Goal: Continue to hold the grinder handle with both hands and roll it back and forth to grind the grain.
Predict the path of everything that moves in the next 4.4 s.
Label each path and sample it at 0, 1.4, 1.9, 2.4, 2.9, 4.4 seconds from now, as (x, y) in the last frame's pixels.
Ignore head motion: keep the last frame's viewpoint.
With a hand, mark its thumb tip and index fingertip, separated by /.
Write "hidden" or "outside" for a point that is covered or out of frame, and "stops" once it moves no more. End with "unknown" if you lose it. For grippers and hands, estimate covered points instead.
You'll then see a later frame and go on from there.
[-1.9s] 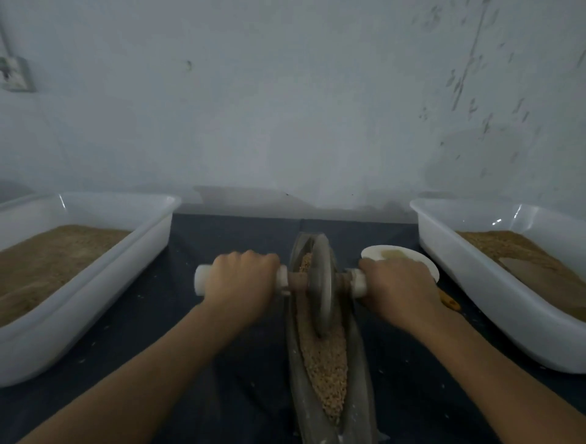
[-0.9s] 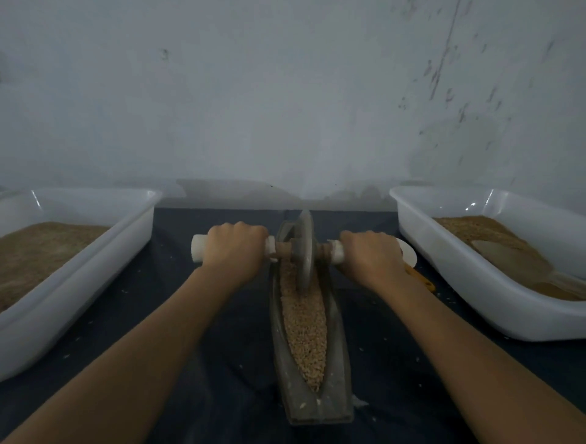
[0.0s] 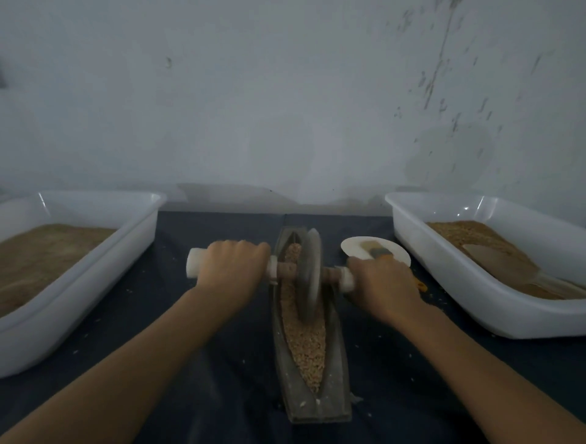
metal grinding wheel with handles: (310, 273) (300, 258) (309, 280) (309, 305) (294, 253) (301, 253)
left hand: (256, 267)/(258, 259) (253, 258)/(250, 254) (250, 280)/(245, 271) (240, 314)/(238, 299) (253, 261)/(246, 258) (251, 256)/(250, 248)
right hand: (342, 286)/(353, 279) (339, 263)/(347, 255) (348, 288)/(360, 279) (376, 325)/(381, 310) (337, 252)/(342, 244) (326, 258)/(338, 251)

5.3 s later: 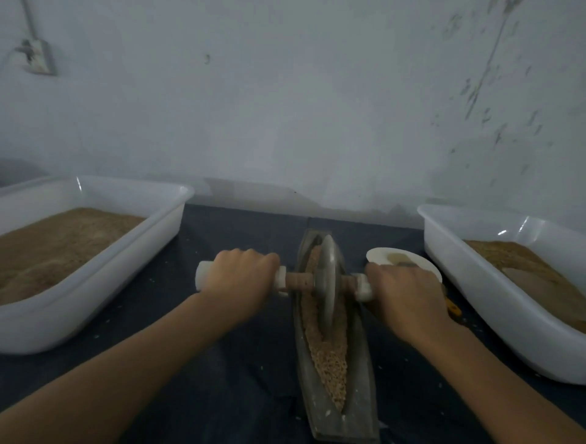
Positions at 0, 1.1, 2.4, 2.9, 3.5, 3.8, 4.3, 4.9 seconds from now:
metal grinding wheel with handles: (327, 283) (345, 303) (335, 320) (324, 266) (329, 274) (332, 292) (323, 264) (334, 289)
left hand: (272, 283)/(267, 271) (269, 286)/(270, 275) (257, 322)/(259, 308) (275, 263)/(273, 254) (274, 266)/(271, 258) (269, 285)/(267, 275) (273, 267)/(270, 260) (275, 280)/(271, 274)
right hand: (361, 297)/(370, 283) (371, 324)/(385, 316) (394, 352)/(405, 332) (357, 274)/(369, 267) (359, 283)/(375, 279) (373, 311)/(386, 302) (361, 272)/(371, 264) (370, 308)/(384, 301)

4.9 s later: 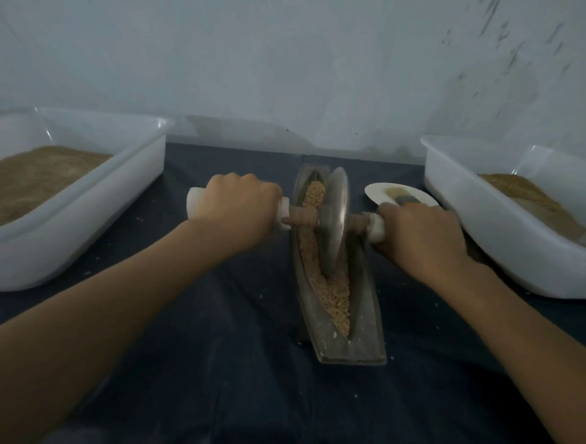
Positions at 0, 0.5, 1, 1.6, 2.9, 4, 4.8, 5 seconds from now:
metal grinding wheel with handles: (333, 220) (340, 243) (324, 188) (333, 211) (344, 243) (330, 195) (325, 195) (331, 239)
left hand: (271, 213)/(267, 206) (253, 242)/(255, 231) (270, 191)/(269, 182) (269, 203)/(269, 197) (249, 234)/(249, 222) (273, 188)/(274, 179) (271, 195)/(271, 187) (256, 245)/(249, 233)
right hand: (370, 237)/(384, 230) (387, 268)/(400, 251) (360, 199)/(370, 191) (366, 226)/(381, 218) (390, 270)/(410, 259) (369, 207)/(375, 201) (366, 205)/(377, 198) (396, 262)/(413, 244)

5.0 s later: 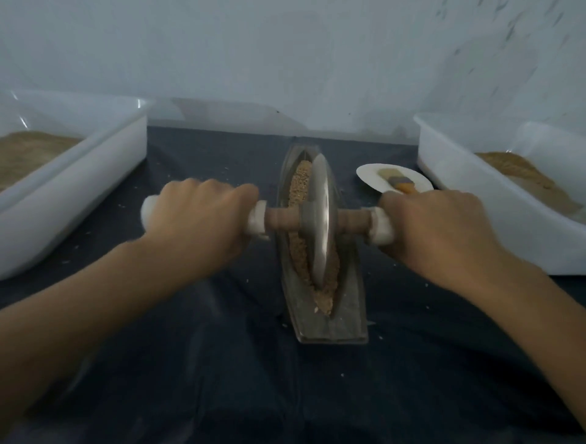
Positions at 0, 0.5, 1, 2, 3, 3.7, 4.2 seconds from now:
metal grinding wheel with handles: (320, 220) (317, 172) (319, 210) (318, 176) (320, 214) (321, 194) (317, 187)
left hand: (242, 228)/(233, 216) (258, 170)/(258, 160) (251, 210)/(244, 200) (258, 170)/(261, 160) (254, 214)/(248, 198) (262, 184)/(261, 173) (263, 179)/(260, 170)
right hand: (387, 242)/(403, 223) (357, 186)/(367, 179) (373, 228)/(389, 216) (358, 190)/(364, 186) (379, 241)/(386, 220) (356, 216)/(367, 200) (356, 204)/(366, 190)

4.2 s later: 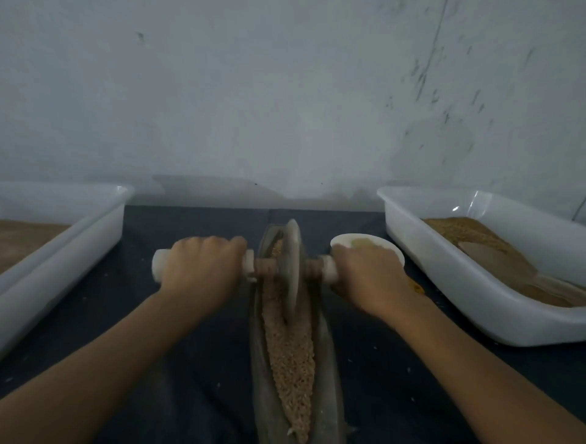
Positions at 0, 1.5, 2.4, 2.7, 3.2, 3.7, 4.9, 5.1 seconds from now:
metal grinding wheel with handles: (291, 268) (293, 294) (298, 266) (293, 299) (295, 265) (293, 312) (291, 289) (300, 327)
left hand: (238, 264)/(235, 256) (230, 295)/(228, 283) (232, 268)/(232, 259) (225, 309)/(223, 297) (239, 266)/(238, 256) (238, 321)/(232, 307) (238, 294)/(231, 286) (227, 333)/(220, 313)
right hand: (331, 282)/(339, 269) (329, 307)/(335, 286) (323, 272)/(330, 263) (350, 324)/(352, 301) (342, 272)/(348, 263) (364, 337)/(364, 311) (343, 304)/(347, 285) (377, 372)/(377, 338)

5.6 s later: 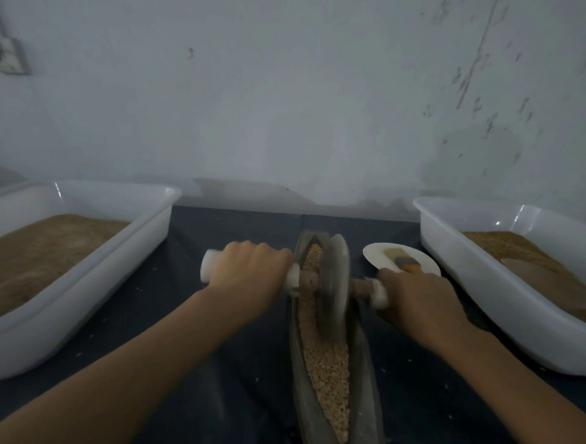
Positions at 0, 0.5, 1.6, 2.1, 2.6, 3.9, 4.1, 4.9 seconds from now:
metal grinding wheel with handles: (334, 286) (326, 279) (327, 309) (316, 264) (330, 323) (328, 320) (331, 331) (324, 323)
left hand: (274, 280)/(278, 266) (270, 275)/(270, 264) (264, 308)/(258, 295) (269, 271)/(265, 264) (267, 320)/(258, 303) (267, 334)/(265, 307) (262, 354)/(258, 323) (261, 335)/(255, 318)
right hand: (373, 302)/(380, 291) (371, 291)/(379, 280) (394, 345)/(396, 315) (361, 269)/(368, 256) (395, 358)/(400, 331) (402, 364)/(401, 331) (403, 381)/(405, 343) (407, 358)/(404, 329)

